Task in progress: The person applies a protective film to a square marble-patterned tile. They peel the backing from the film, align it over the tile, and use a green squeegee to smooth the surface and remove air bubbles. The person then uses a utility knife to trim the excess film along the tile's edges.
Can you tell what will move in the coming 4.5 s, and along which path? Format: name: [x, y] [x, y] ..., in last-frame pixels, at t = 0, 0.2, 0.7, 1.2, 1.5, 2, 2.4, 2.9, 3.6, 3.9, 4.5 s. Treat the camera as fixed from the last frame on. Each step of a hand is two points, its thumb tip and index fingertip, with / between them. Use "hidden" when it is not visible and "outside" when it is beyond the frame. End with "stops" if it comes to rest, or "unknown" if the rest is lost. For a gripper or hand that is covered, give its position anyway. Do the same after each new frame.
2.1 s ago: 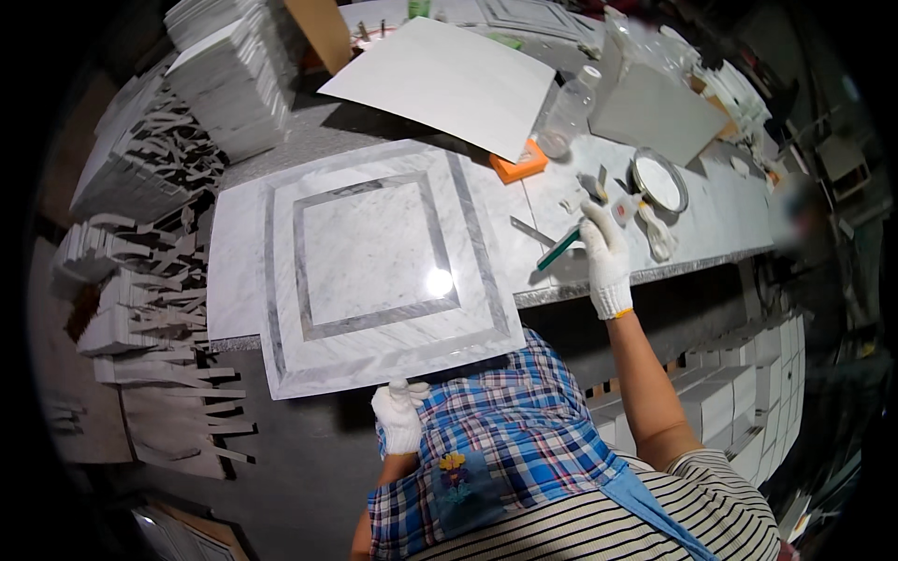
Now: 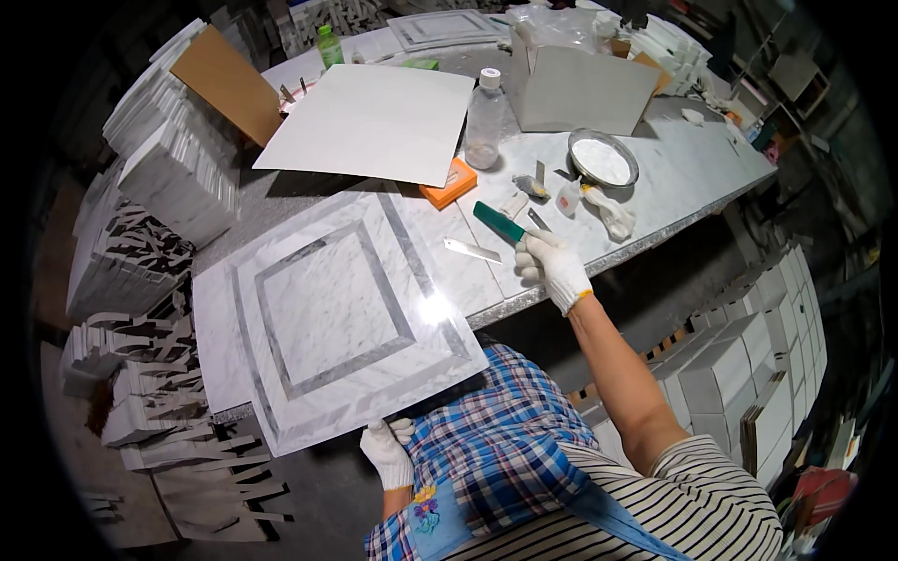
green plastic blade case: [498, 222] [489, 234] [486, 225] [488, 214] [477, 212] [474, 212] [471, 200] [480, 215] [425, 333] [378, 412] [372, 411]
left hand: [370, 417]/[391, 421] [369, 416]/[392, 420] [369, 418]/[399, 424] [369, 420]/[403, 425] [370, 419]/[404, 425] [372, 418]/[407, 426] [372, 417]/[404, 424] [371, 412]/[397, 416] [429, 415]/[428, 400] [388, 404]/[405, 399] [374, 404]/[390, 397]
right hand: [527, 238]/[519, 236] [526, 247]/[529, 246] [527, 218]/[535, 217] [533, 188]/[531, 189] [525, 174]/[527, 175] [519, 160]/[523, 165] [507, 169]/[515, 166] [528, 207]/[521, 204] [484, 321]/[474, 315] [444, 398]/[435, 401] [456, 392]/[454, 393]

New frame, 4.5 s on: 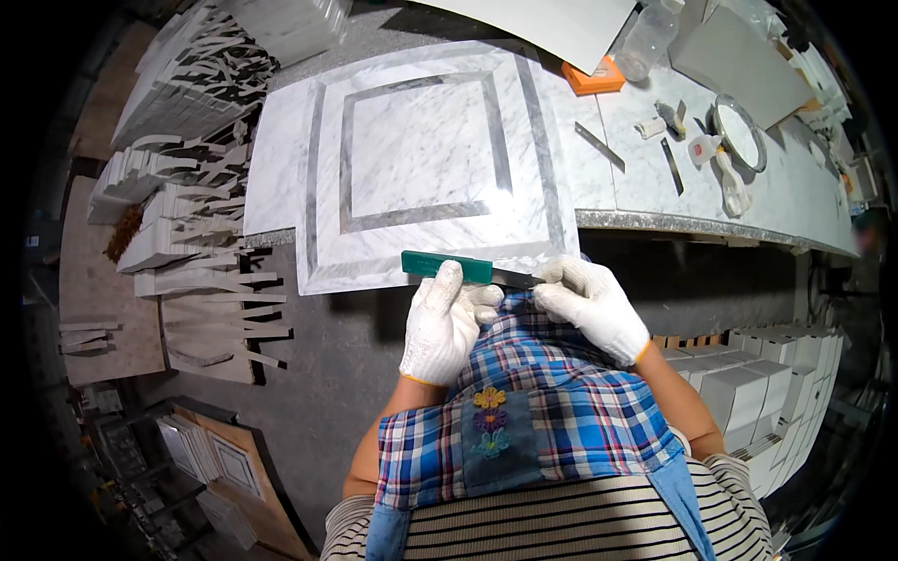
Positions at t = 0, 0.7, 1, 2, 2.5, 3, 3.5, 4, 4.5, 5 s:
green plastic blade case: [446, 268] [450, 262] [452, 261] [357, 155] [310, 59] stops
steel utility knife blade: [522, 280] [519, 277] [524, 262] [572, 208] [594, 203] [636, 199] [675, 197] [667, 215] hidden hidden
left hand: [444, 263]/[464, 262] [439, 257]/[465, 257] [443, 253]/[469, 253] [352, 149]/[376, 153] [302, 54]/[310, 59] [615, 106]/[612, 110] [820, 494]/[831, 448] [665, 307]/[658, 304] [502, 242]/[524, 242] [496, 250]/[491, 221]
right hand: [544, 283]/[536, 283] [547, 274]/[530, 278] [555, 258]/[557, 258] [610, 221]/[598, 217] [630, 218]/[620, 215] [646, 201]/[653, 188] [686, 234]/[680, 215] [676, 256]/[674, 233] [551, 321]/[546, 281] [479, 294]/[472, 293]

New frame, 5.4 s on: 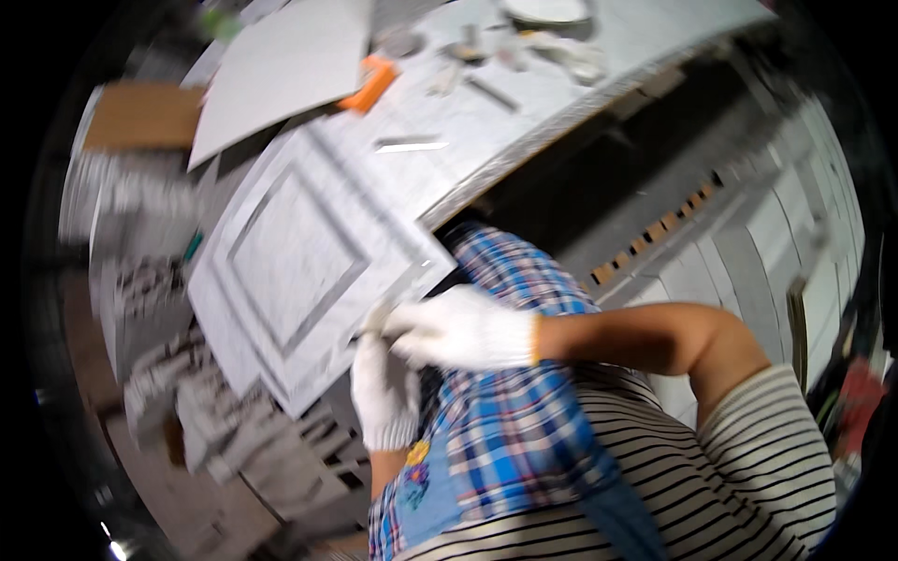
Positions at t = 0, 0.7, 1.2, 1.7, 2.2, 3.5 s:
steel utility knife blade: hidden [426, 221] [396, 185] [364, 147] [305, 149] [349, 143]
left hand: [361, 332]/[385, 305] [399, 328]/[430, 321] [422, 329]/[430, 324] [444, 336]/[413, 319] [453, 343]/[428, 321] [466, 348]/[449, 323]
right hand: [407, 342]/[395, 332] [446, 232]/[446, 218] [413, 195]/[412, 175] [379, 155]/[385, 151] [319, 140]/[323, 131] [360, 148]/[355, 129]

